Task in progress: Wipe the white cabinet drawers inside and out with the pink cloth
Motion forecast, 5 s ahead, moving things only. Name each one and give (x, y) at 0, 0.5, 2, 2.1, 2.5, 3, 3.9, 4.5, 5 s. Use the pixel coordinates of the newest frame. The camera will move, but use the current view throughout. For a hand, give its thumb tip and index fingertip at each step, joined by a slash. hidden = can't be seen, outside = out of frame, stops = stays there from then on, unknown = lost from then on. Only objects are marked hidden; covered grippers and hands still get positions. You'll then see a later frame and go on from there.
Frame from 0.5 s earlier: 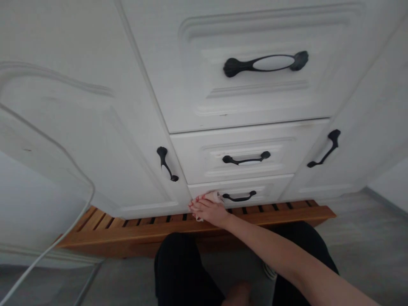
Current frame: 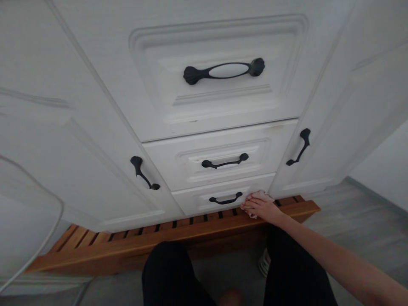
pink cloth with red pattern: (258, 203) (259, 249) (248, 272) (249, 280) (239, 264) (241, 259) (248, 235) (246, 241) (247, 234)
right hand: (253, 210)/(241, 209) (264, 238)/(262, 223) (252, 256)/(249, 259) (246, 255)/(245, 259) (247, 245)/(234, 246) (247, 246)/(239, 242) (297, 222)/(279, 216) (282, 217)/(273, 216) (285, 219)/(277, 216)

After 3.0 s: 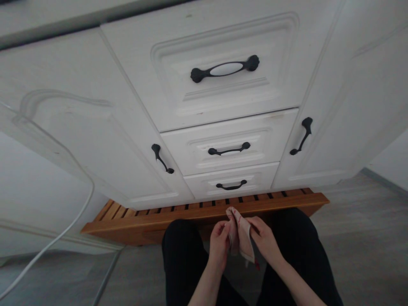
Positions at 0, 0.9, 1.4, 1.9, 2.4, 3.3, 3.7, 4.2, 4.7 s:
pink cloth with red pattern: (242, 235) (248, 214) (246, 220) (247, 215) (248, 219) (248, 219) (254, 217) (255, 220) (238, 234)
left hand: (228, 223)/(230, 226) (203, 202)/(204, 202) (205, 202)/(205, 204) (205, 204)/(205, 205) (204, 202)/(204, 204) (215, 210)/(223, 212) (213, 208)/(214, 208) (211, 205)/(212, 207) (217, 203)/(226, 205)
right hand: (247, 225)/(241, 222) (294, 206)/(277, 200) (280, 201)/(273, 201) (284, 204)/(277, 202) (284, 201)/(281, 203) (273, 203)/(262, 209) (300, 205)/(287, 200) (293, 195)/(288, 193) (260, 224)/(243, 230)

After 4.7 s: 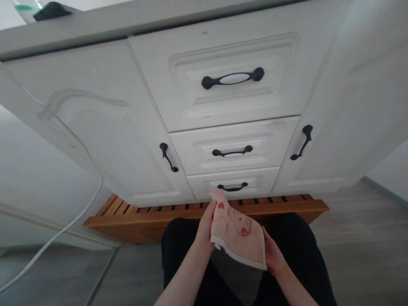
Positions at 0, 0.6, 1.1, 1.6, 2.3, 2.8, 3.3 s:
pink cloth with red pattern: (237, 235) (237, 240) (244, 232) (244, 238) (255, 255) (242, 251) (250, 256)
left hand: (218, 202)/(227, 205) (211, 215)/(210, 215) (241, 233)/(241, 227) (239, 231)/(241, 226) (239, 240)/(239, 233) (232, 243)/(232, 234) (230, 249)/(231, 239)
right hand: (259, 226)/(242, 232) (260, 231)/(257, 230) (243, 234)/(240, 229) (241, 235)/(239, 227) (265, 220)/(250, 227) (256, 239)/(248, 243) (267, 250)/(261, 243)

